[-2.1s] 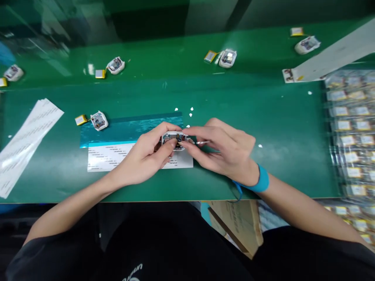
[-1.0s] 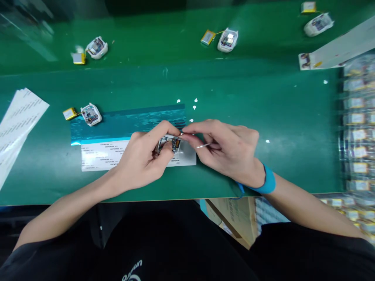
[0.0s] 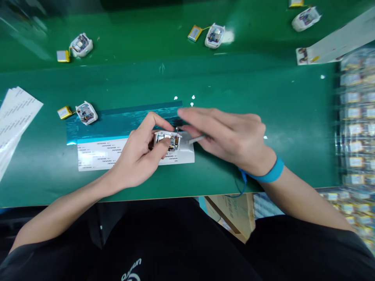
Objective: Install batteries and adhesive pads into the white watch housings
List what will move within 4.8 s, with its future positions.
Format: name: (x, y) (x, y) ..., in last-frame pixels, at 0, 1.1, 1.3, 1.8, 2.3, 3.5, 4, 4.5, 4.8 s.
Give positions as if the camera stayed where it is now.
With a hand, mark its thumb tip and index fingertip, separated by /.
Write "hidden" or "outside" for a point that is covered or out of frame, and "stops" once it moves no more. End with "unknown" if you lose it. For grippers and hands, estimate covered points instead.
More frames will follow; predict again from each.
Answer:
metal tweezers: (197, 139) (210, 130) (214, 125) (229, 106) (207, 116) (221, 112) (219, 112) (222, 103) (219, 109)
white watch housing with battery: (167, 141) (177, 149) (178, 148) (168, 138) (163, 138) (176, 147) (176, 147) (175, 127) (178, 133)
left hand: (168, 138)/(170, 134) (175, 147)/(169, 144) (177, 146)/(169, 141) (172, 135)/(173, 137) (164, 136)/(168, 135) (182, 160)/(197, 140) (181, 155)/(194, 143) (167, 130)/(179, 123) (168, 137)/(182, 135)
right hand: (195, 124)/(181, 114) (176, 144)/(180, 145) (174, 139)/(178, 144) (211, 85)/(203, 127) (183, 117)/(186, 134) (194, 123)/(196, 143) (190, 125)/(194, 145) (197, 110)/(196, 128) (192, 119)/(188, 128)

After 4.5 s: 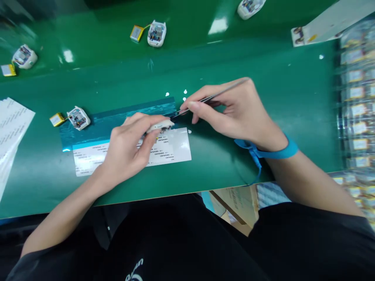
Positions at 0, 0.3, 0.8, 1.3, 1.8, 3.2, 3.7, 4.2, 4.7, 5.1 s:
metal tweezers: (211, 97) (209, 103) (230, 105) (198, 156) (193, 160) (197, 146) (239, 110) (202, 152) (195, 138) (195, 148)
white watch housing with battery: (161, 127) (168, 132) (150, 114) (137, 112) (139, 117) (32, 45) stops
white watch housing with battery: (156, 34) (156, 34) (156, 34) (156, 34) (156, 34) (156, 34) (132, 70) (164, 129) (156, 132) (163, 138)
left hand: (159, 129)/(171, 121) (162, 136)/(176, 132) (149, 116)/(161, 113) (144, 111)/(139, 117) (147, 117)/(135, 130) (124, 34)/(110, 29) (137, 49)/(123, 53) (174, 118)/(172, 117) (168, 126)/(168, 125) (174, 135)/(178, 132)
right hand: (186, 107)/(189, 125) (183, 116)/(181, 125) (199, 104)/(191, 88) (175, 155)/(162, 155) (172, 151)/(163, 145) (177, 136)/(165, 132) (208, 109)/(188, 119) (172, 136)/(173, 129) (177, 126)/(174, 131) (180, 128)/(170, 131)

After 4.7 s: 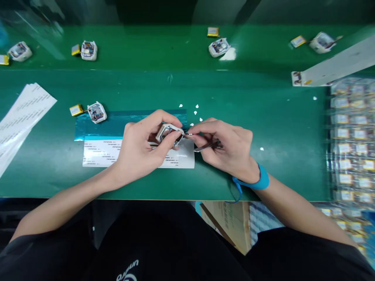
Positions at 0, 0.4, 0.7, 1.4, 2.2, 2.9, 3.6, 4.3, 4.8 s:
metal tweezers: (205, 147) (203, 156) (203, 136) (190, 166) (216, 132) (211, 128) (233, 108) (228, 117) (226, 116)
white watch housing with battery: (170, 136) (176, 142) (175, 137) (177, 143) (181, 145) (169, 142) (172, 141) (185, 149) (184, 148)
left hand: (182, 132)/(183, 131) (186, 141)/(190, 139) (184, 133)/(186, 132) (181, 145)/(174, 140) (188, 149)/(188, 141) (173, 143)/(173, 145) (178, 141)/(178, 142) (187, 160)/(198, 151) (188, 158)/(198, 148)
right hand: (190, 133)/(187, 138) (192, 136)/(184, 136) (206, 121)/(193, 113) (189, 143)/(180, 132) (184, 143)/(185, 144) (184, 136)/(191, 147) (213, 113)/(207, 122) (199, 127)/(199, 137) (197, 123)/(197, 136)

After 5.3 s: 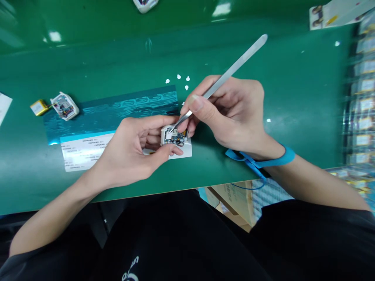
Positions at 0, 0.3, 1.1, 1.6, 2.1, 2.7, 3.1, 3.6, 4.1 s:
metal tweezers: (219, 83) (218, 84) (213, 91) (198, 118) (240, 105) (215, 157) (196, 155) (192, 158) (199, 153)
white watch housing with battery: (174, 137) (174, 136) (138, 116) (159, 132) (171, 124) (142, 95) (141, 102) (142, 106) (142, 101)
left hand: (182, 148)/(195, 129) (183, 148)/(191, 127) (144, 116)/(156, 108) (158, 133)/(165, 133) (166, 119)/(181, 115) (147, 102)/(145, 104) (148, 102)/(134, 112) (146, 105)/(135, 119) (155, 101)/(143, 104)
right hand: (183, 101)/(186, 115) (181, 100)/(185, 117) (184, 101)/(179, 118) (173, 123)/(163, 124) (201, 98)/(184, 81) (181, 140)/(164, 142) (169, 138)/(159, 141) (171, 141)/(156, 141) (179, 144)/(156, 141)

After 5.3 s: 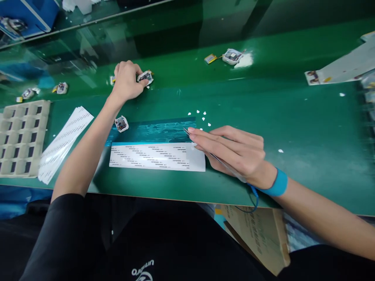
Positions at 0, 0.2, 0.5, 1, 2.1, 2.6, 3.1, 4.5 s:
metal tweezers: (216, 157) (215, 157) (257, 132) (210, 141) (201, 152) (198, 152) (190, 160) (210, 136)
white watch housing with battery: (145, 78) (136, 55) (181, 125) (184, 139) (183, 145) (182, 143) (183, 146) (176, 146)
left hand: (156, 80)/(140, 79) (143, 42)/(138, 58) (195, 123)/(185, 123) (189, 141)/(190, 141) (188, 148)/(193, 148) (187, 146)/(188, 137) (187, 146)/(181, 148) (178, 151)/(181, 151)
right hand: (198, 143)/(185, 141) (198, 144)/(186, 140) (223, 131)/(205, 136) (197, 141)/(195, 140) (202, 139)/(192, 139) (204, 139)/(191, 140) (201, 148)/(185, 143) (192, 142)/(199, 159)

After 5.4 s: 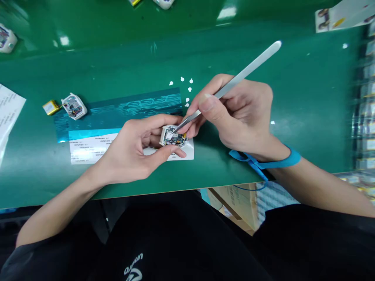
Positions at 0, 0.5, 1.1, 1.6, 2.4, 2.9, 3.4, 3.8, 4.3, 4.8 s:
metal tweezers: (227, 87) (230, 86) (222, 92) (231, 98) (200, 147) (204, 150) (201, 137) (200, 139) (206, 131) (206, 133)
white watch housing with battery: (173, 137) (175, 137) (166, 116) (179, 125) (137, 96) (145, 99) (141, 94) (84, 19) (77, 10) hidden
white watch housing with battery: (164, 2) (164, 2) (164, 2) (164, 2) (164, 2) (164, 2) (164, 2) (164, 2) hidden (172, 124)
left hand: (179, 150)/(192, 132) (182, 151)/(192, 132) (167, 115)/(170, 116) (171, 124)/(177, 122) (151, 96)/(134, 111) (155, 104)/(136, 117) (158, 98)/(140, 110) (104, 26)/(87, 28) outside (197, 126)/(168, 115)
right hand: (191, 99)/(193, 119) (190, 100)/(192, 118) (186, 114)/(185, 107) (198, 99)/(192, 102) (177, 133)/(162, 135) (176, 138)/(161, 139) (179, 129)/(154, 121) (178, 132)/(162, 115) (184, 130)/(168, 127) (182, 122)/(190, 124)

